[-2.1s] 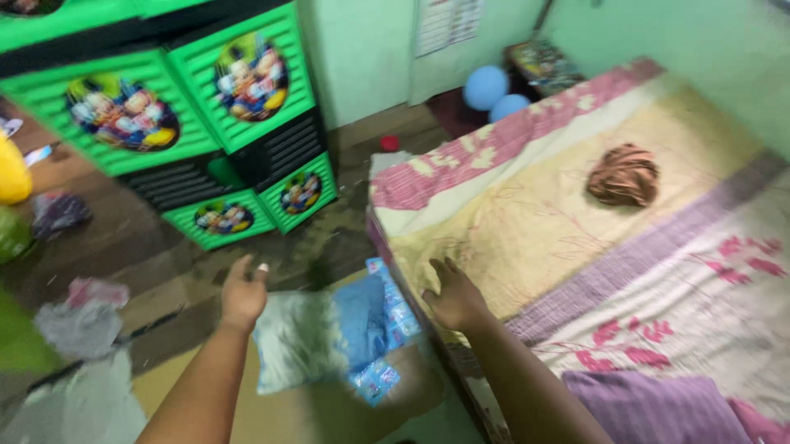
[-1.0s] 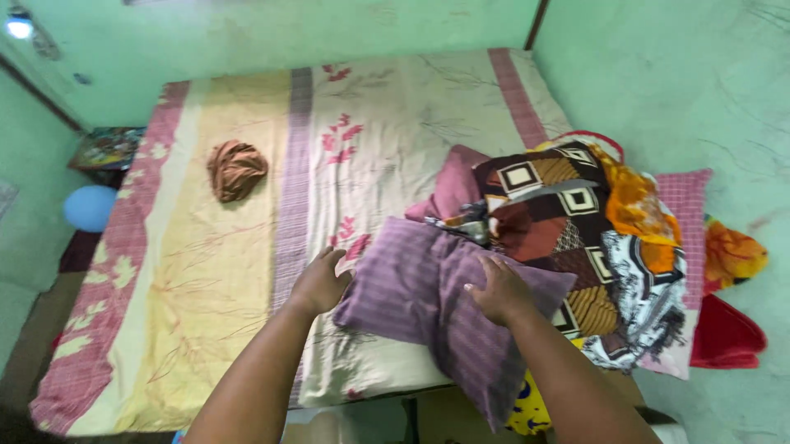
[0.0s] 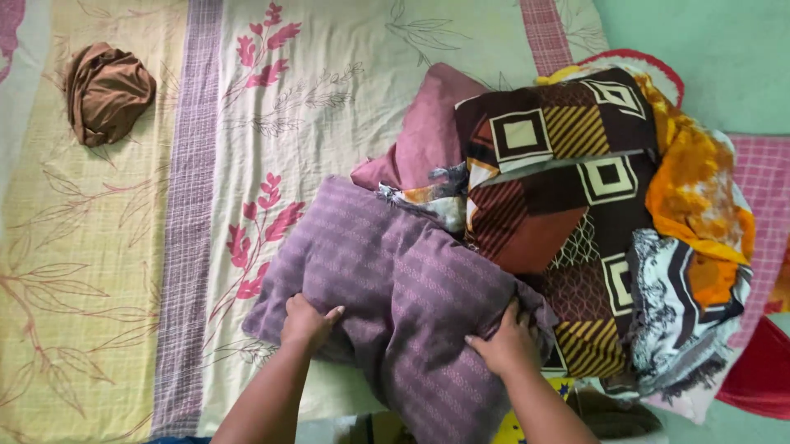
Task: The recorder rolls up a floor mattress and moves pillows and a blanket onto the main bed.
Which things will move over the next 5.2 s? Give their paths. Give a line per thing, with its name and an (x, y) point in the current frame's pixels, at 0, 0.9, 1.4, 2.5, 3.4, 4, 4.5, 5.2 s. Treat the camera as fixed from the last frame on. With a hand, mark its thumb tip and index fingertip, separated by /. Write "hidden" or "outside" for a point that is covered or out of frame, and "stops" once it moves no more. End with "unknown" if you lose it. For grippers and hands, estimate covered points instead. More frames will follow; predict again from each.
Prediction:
purple striped pillow: (401, 308) (313, 334) outside outside hidden hidden hidden hidden
brown geometric-patterned pillow: (555, 222) (555, 222) (555, 222) (555, 222) (555, 222) (555, 222) (555, 222) (595, 235)
left hand: (339, 307)/(302, 294) (220, 334)/(220, 341) outside outside outside (122, 369)/(72, 328) (453, 269)/(432, 214) (562, 297)/(530, 251)
right hand: (466, 336)/(519, 292) (437, 303)/(459, 257) (251, 320)/(259, 245) outside outside (400, 316)/(409, 251) (631, 281)/(658, 232) (598, 292)/(625, 255)

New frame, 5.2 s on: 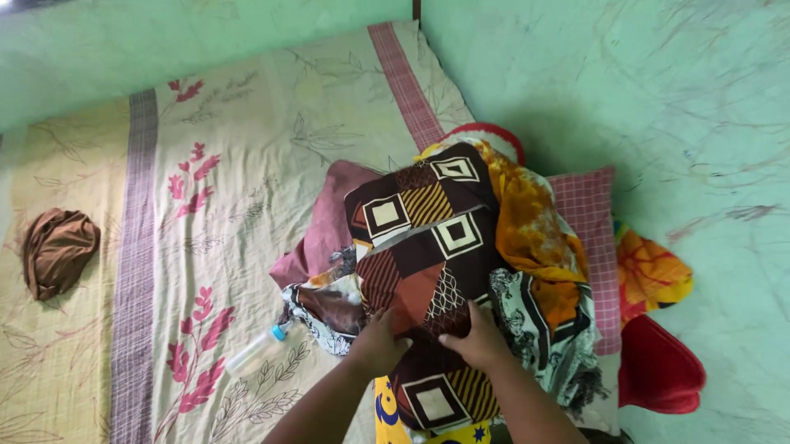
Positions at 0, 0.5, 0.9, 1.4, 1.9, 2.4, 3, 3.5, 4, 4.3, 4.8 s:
brown geometric-patterned pillow: (426, 284) (427, 293) (427, 290) (356, 302) (172, 389) outside outside outside stops
orange, white and black fringed cloth: (541, 277) (541, 277) (541, 277) (448, 262) (293, 280) (356, 285) stops
left hand: (408, 342)/(385, 305) (416, 339)/(386, 315) (408, 332)/(395, 328) (286, 302)/(269, 304) outside outside outside outside outside outside (186, 379)/(168, 329)
right hand: (446, 332)/(471, 296) (439, 343)/(468, 305) (458, 335)/(465, 322) (340, 299)/(353, 284) (53, 431)/(51, 402) outside outside outside outside outside/(89, 418) (305, 336)/(307, 289)

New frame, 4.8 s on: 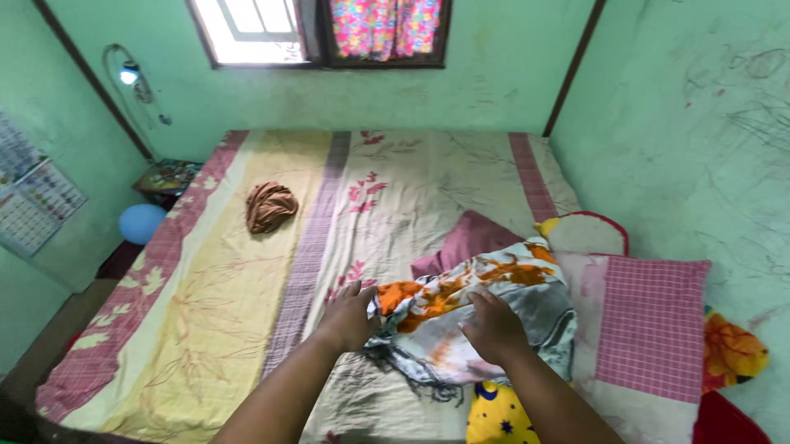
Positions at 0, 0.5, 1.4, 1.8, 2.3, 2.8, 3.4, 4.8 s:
orange, white and black fringed cloth: (469, 314) (469, 314) (466, 314) (460, 298) (428, 252) (251, 304) outside outside
left hand: (381, 321)/(374, 282) (461, 330)/(451, 306) (511, 389)/(496, 346) (497, 321)/(494, 307) (411, 214)/(420, 207) (149, 304)/(136, 267) outside (151, 396)/(115, 372)
right hand: (463, 327)/(472, 292) (521, 321)/(526, 294) (537, 366)/(536, 367) (492, 306)/(491, 309) (444, 299)/(449, 259) (290, 254)/(279, 243) outside (236, 373)/(241, 323)

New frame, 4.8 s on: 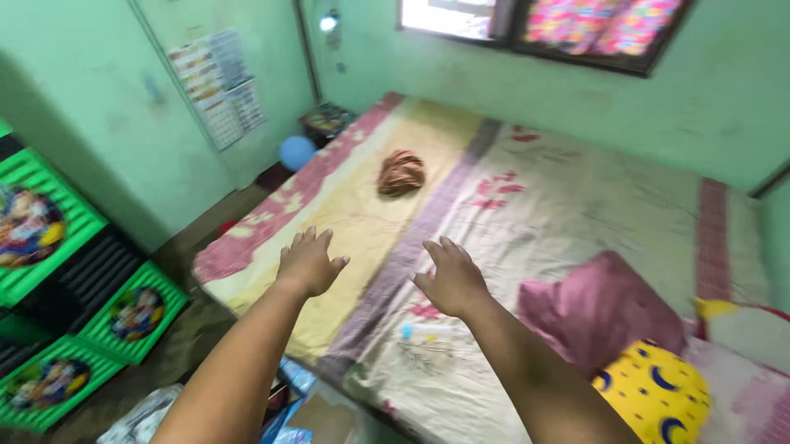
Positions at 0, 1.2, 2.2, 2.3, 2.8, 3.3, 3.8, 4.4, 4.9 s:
colorful green and orange blanket: outside outside outside outside outside (597, 304) (242, 227) (89, 299) (74, 326)
pink checked and floral pillow: (741, 395) outside outside outside (782, 433) stops
left hand: (346, 260)/(328, 230) outside outside outside outside (531, 29)/(519, 39) (221, 72)/(214, 66) outside outside
right hand: (414, 277)/(429, 240) outside outside outside outside (621, 267)/(595, 276) (336, 161)/(331, 141) (232, 140)/(228, 138) (161, 162)/(153, 160)

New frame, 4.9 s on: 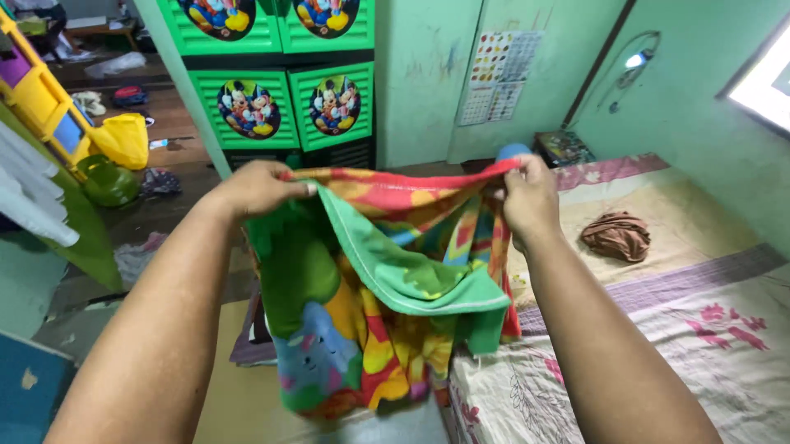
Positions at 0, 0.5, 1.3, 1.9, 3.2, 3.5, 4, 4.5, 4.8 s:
colorful green and orange blanket: (377, 277) (372, 268) (405, 340) stops
left hand: (307, 182)/(290, 178) (350, 215)/(350, 202) (330, 169)/(317, 183) (505, 243)/(501, 203) outside outside outside outside outside
right hand: (508, 169)/(502, 164) (382, 115)/(378, 113) (409, 192)/(420, 186) (568, 277)/(605, 253) outside outside outside outside outside

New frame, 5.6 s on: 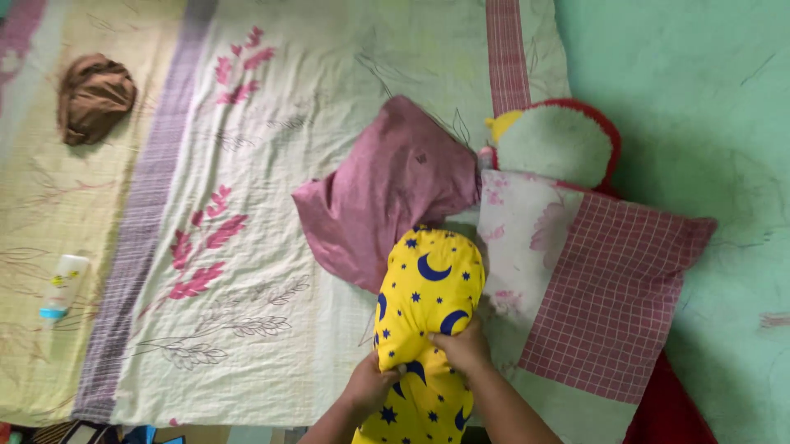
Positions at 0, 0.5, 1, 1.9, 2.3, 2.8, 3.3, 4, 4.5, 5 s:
yellow moon-and-star bolster: (422, 339) (391, 322) (175, 228) (38, 264) outside outside outside stops
left hand: (404, 367)/(405, 352) (345, 383)/(362, 357) outside/(61, 382) outside outside outside outside outside outside (79, 380)/(47, 319)
right hand: (432, 334)/(452, 310) (385, 321)/(392, 287) outside outside outside outside outside outside (8, 394)/(45, 324) (183, 371)/(205, 307)

